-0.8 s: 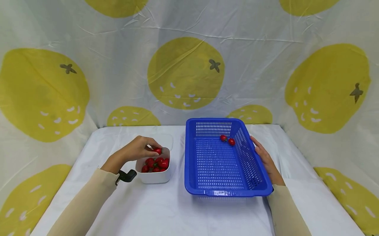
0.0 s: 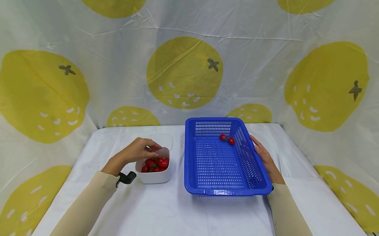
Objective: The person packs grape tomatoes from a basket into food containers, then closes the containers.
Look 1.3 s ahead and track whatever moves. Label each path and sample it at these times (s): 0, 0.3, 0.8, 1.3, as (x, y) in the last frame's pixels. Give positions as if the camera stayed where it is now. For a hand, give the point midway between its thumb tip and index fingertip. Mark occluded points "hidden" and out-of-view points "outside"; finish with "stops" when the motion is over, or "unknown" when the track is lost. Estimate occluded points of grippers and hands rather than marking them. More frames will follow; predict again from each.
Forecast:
left hand: (162, 153) (166, 150) (180, 140) (192, 133)

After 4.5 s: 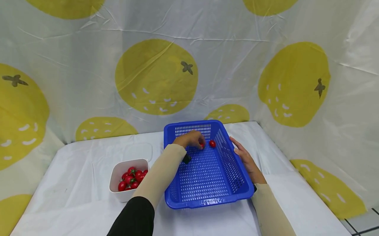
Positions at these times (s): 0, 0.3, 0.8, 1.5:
red grape tomato: (201, 146) (201, 146) (201, 143) (182, 129)
left hand: (207, 148) (207, 148) (207, 145) (189, 131)

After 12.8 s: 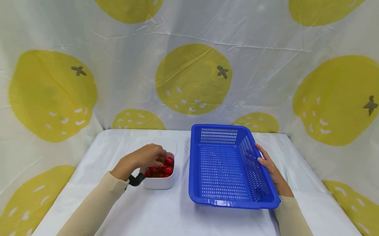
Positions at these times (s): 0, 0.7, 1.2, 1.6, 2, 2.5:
left hand: (168, 164) (164, 161) (159, 157) (156, 151) (153, 143) (150, 132)
right hand: (263, 152) (267, 151) (277, 145) (271, 133) (242, 122) (208, 114)

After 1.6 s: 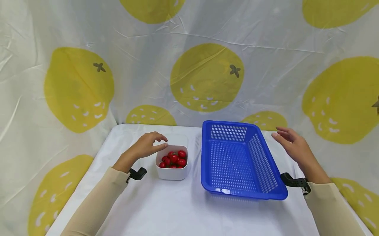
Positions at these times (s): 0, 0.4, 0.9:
left hand: (170, 145) (168, 137) (165, 126)
right hand: (281, 131) (254, 119) (220, 111)

